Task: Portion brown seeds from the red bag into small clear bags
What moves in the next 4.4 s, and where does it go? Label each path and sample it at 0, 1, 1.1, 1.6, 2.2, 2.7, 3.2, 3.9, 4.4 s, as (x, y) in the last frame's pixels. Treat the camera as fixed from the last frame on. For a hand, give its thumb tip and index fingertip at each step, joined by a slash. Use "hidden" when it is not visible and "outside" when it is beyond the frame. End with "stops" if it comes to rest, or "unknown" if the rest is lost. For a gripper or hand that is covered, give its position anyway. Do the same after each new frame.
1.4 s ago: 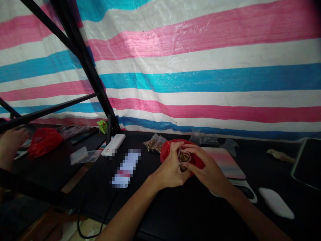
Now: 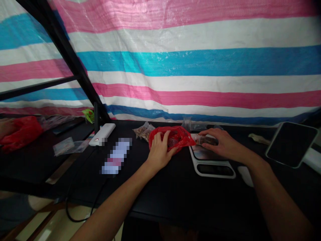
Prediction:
small clear zip bag: (207, 141) (207, 143) (207, 143) (208, 144) (209, 145) (210, 131) (174, 131) (172, 129) (172, 130)
left hand: (176, 147)/(171, 131) (176, 139)/(180, 138) (189, 152)/(192, 151) (187, 160)/(190, 162) (185, 155)/(188, 158) (165, 137)/(165, 133) (156, 130)/(158, 129) (152, 128)/(154, 129) (149, 128)/(152, 126)
right hand: (201, 142)/(198, 135) (217, 136)/(206, 131) (216, 134)/(205, 130) (212, 128)/(204, 129) (208, 148)/(203, 137) (205, 135)/(202, 126) (175, 134)/(168, 130) (172, 133)/(165, 130) (172, 131)/(163, 127)

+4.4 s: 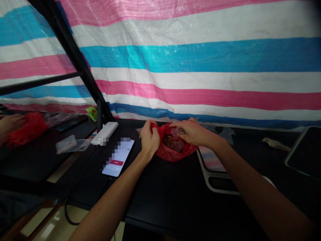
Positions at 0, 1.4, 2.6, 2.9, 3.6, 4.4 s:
red plastic bag of seeds: (174, 145) (178, 142) (183, 137) (171, 141) stops
small clear zip bag: (178, 131) (224, 128) (217, 146) (218, 146) (222, 139) (195, 148)
left hand: (153, 128)/(157, 126) (155, 128)/(157, 124) (188, 151)/(194, 150) (219, 197)/(210, 170) (204, 159)/(202, 156) (194, 143)/(191, 142)
right hand: (178, 133)/(169, 127) (219, 127)/(214, 118) (223, 150)/(209, 135) (226, 152)/(209, 136) (217, 138)/(214, 124) (200, 144)/(199, 142)

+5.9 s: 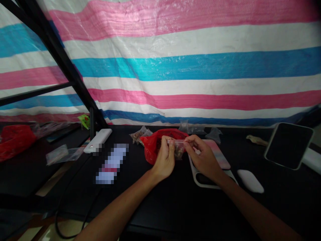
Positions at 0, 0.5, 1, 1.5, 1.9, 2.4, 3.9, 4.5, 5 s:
red plastic bag of seeds: (156, 144) (156, 144) (156, 144) (156, 144) (156, 144) (156, 144) (174, 144) (167, 148) (167, 148)
small clear zip bag: (178, 149) (180, 148) (182, 150) (182, 152) (183, 148) (183, 144) (141, 137) stops
small clear zip bag: (214, 135) (214, 135) (214, 135) (214, 135) (214, 135) (214, 135) (217, 129) (178, 141) (181, 141)
left hand: (173, 141)/(174, 144) (179, 145)/(178, 144) (180, 146)/(180, 146) (181, 145)/(179, 148) (182, 144)/(183, 141) (183, 144)/(181, 140) (172, 142)/(175, 141) (181, 152)/(181, 131) (180, 149)/(180, 134)
right hand: (184, 143)/(185, 146) (183, 143)/(183, 145) (182, 145)/(183, 147) (182, 145)/(183, 148) (185, 143)/(183, 142) (186, 140)/(188, 138) (224, 125)/(215, 125) (180, 148)/(176, 144) (181, 144)/(187, 151)

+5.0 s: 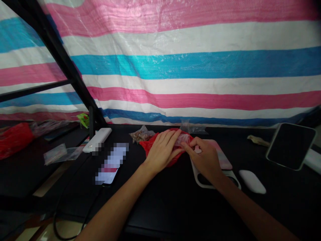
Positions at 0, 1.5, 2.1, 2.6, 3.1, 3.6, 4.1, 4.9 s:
red plastic bag of seeds: (170, 147) (169, 154) (172, 151) (171, 150) (173, 153) stops
small clear zip bag: (183, 140) (159, 135) (158, 135) (157, 132) (166, 134) (169, 135) (170, 138) (170, 143)
small clear scoop cup: hidden (174, 148) (175, 149) (175, 147) (182, 134) (180, 135) (180, 137) (176, 142)
left hand: (182, 149)/(182, 133) (165, 142)/(165, 139) (161, 140)/(161, 136) (164, 137)/(161, 133) (166, 139)/(167, 128) (174, 143)/(171, 127) (177, 147)/(174, 131) (179, 150)/(177, 136)
right hand: (182, 143)/(188, 150) (175, 150)/(173, 143) (178, 153)/(170, 149) (173, 150)/(172, 145) (181, 138)/(183, 130) (179, 140)/(180, 130) (178, 141)/(178, 131) (178, 144)/(172, 139)

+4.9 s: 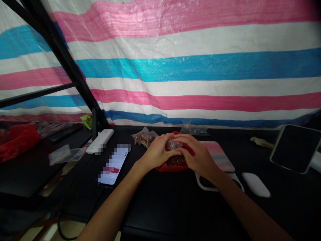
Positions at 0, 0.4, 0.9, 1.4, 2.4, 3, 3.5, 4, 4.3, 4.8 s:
small clear zip bag: (171, 145) (160, 135) (154, 136) (161, 145) (156, 138) (165, 143) (167, 144) (153, 135) (165, 158) (159, 151)
small clear scoop cup: (178, 144) (179, 143) (179, 154) (173, 154) (172, 146) (173, 141) (175, 139) (178, 155) (182, 152) (181, 156)
left hand: (181, 152)/(179, 138) (167, 135)/(163, 133) (164, 136)/(156, 135) (164, 161)/(164, 146) (167, 146)/(161, 137) (176, 146)/(174, 140) (180, 149)/(174, 144) (163, 134)/(160, 134) (175, 174)/(172, 166) (166, 164)/(167, 151)
right hand: (180, 146)/(174, 141) (182, 147)/(176, 141) (186, 157)/(174, 154) (175, 158)/(169, 150) (177, 150)/(174, 143) (179, 144)/(174, 138) (183, 142)/(175, 135) (185, 155)/(175, 153) (187, 155)/(178, 153) (182, 161)/(175, 155)

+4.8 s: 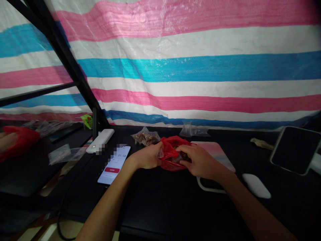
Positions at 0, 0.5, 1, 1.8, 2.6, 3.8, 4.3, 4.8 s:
red plastic bag of seeds: (175, 153) (175, 147) (178, 155) (178, 155) (173, 148) (173, 147) stops
small clear zip bag: (160, 151) (159, 142) (158, 138) (168, 145) (158, 145) (156, 147) (158, 151) (153, 135)
small clear scoop cup: (182, 157) (176, 155) (178, 141) (175, 140) (180, 155) (179, 150) (177, 154) (175, 144)
left hand: (167, 164)/(168, 151) (167, 155)/(164, 145) (169, 141)/(165, 139) (182, 149)/(179, 143) (160, 148)/(161, 145) (163, 143)/(162, 141) (166, 140)/(165, 145) (159, 131)/(154, 130)
right hand: (183, 162)/(176, 156) (181, 159)/(172, 152) (181, 147)/(178, 138) (183, 145)/(176, 136) (184, 160)/(177, 155) (182, 155)/(179, 149) (180, 159)/(174, 154) (180, 149)/(177, 143)

